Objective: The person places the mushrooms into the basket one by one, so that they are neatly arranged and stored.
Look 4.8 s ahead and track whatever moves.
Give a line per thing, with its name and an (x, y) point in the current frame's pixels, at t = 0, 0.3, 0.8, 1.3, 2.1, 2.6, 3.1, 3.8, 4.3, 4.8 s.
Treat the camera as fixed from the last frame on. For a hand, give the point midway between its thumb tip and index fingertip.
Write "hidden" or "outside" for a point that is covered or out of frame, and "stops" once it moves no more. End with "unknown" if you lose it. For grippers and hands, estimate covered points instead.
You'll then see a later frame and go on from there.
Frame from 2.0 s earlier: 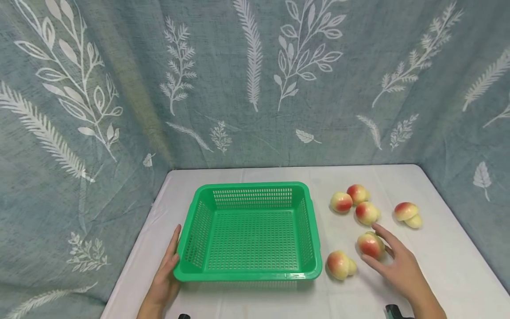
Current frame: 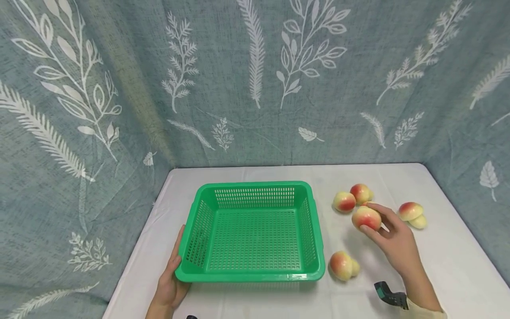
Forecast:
red and yellow toy mushroom: (367, 219) (357, 211) (336, 201) (320, 187) (287, 185) (270, 192) (264, 201) (258, 217) (260, 224) (256, 229)
right hand: (349, 214) (343, 206) (322, 196) (305, 185) (275, 183) (257, 190) (250, 200) (246, 219) (247, 225) (244, 230)

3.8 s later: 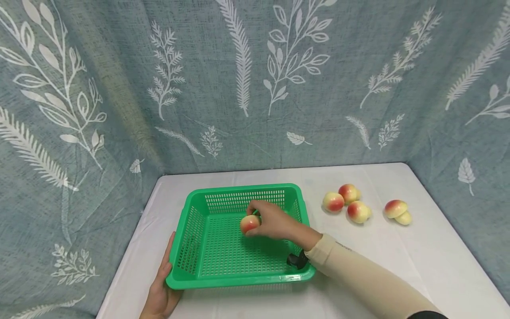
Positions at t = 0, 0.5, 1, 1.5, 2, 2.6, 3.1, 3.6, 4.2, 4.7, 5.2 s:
red and yellow toy mushroom: (250, 224) (252, 231) (249, 236) stops
right hand: (238, 224) (239, 231) (237, 236) (238, 237) (237, 234) (242, 212) (261, 201) (282, 201) (310, 207) (326, 217) (332, 225)

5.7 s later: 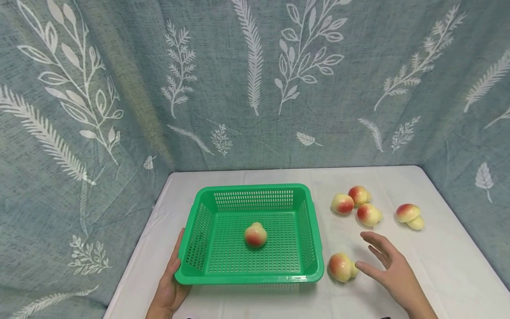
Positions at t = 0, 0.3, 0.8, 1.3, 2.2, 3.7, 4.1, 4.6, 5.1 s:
red and yellow toy mushroom: (343, 268) (343, 268) (343, 268) (343, 268) (339, 268) (341, 265) (346, 260) (352, 252) (353, 235)
right hand: (345, 243) (344, 246) (343, 250) (340, 252) (327, 256) (328, 256) (332, 251) (338, 244) (340, 229)

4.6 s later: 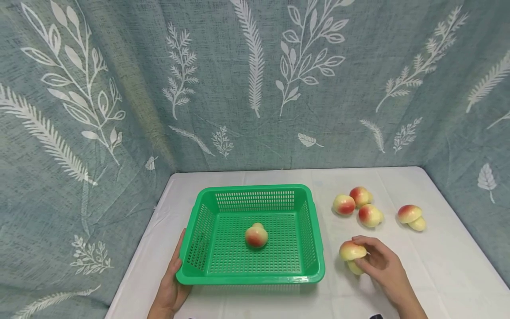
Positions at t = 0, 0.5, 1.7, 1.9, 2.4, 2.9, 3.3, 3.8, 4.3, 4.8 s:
red and yellow toy mushroom: (353, 254) (354, 238) (345, 216) (342, 215) (333, 211) (324, 206) (315, 202) (307, 199) (297, 199) (290, 197)
right hand: (339, 245) (341, 230) (335, 211) (332, 210) (322, 205) (313, 200) (305, 196) (297, 194) (287, 193) (278, 191)

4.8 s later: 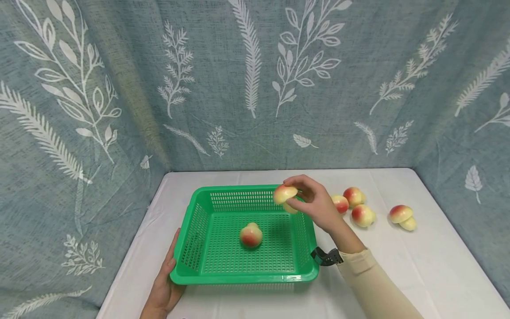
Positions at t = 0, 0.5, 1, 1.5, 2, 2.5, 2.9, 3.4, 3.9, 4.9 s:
red and yellow toy mushroom: (286, 197) (279, 197) (273, 199) (269, 203) (268, 207) (266, 207) (265, 208) (268, 215) (267, 223) (266, 230)
right hand: (274, 191) (267, 191) (261, 193) (257, 197) (255, 201) (252, 201) (252, 201) (254, 208) (254, 215) (255, 221)

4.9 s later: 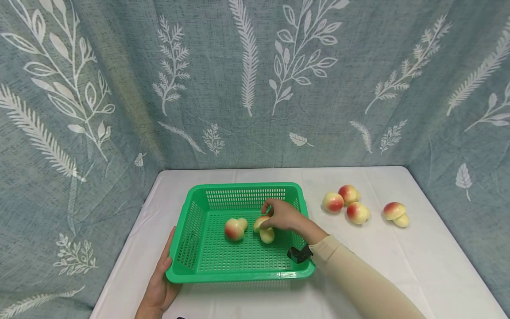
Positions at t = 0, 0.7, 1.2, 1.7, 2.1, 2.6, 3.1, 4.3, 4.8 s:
right hand: (252, 219) (250, 217) (246, 208) (248, 198) (256, 195) (273, 192) (288, 193) (324, 190) (341, 197)

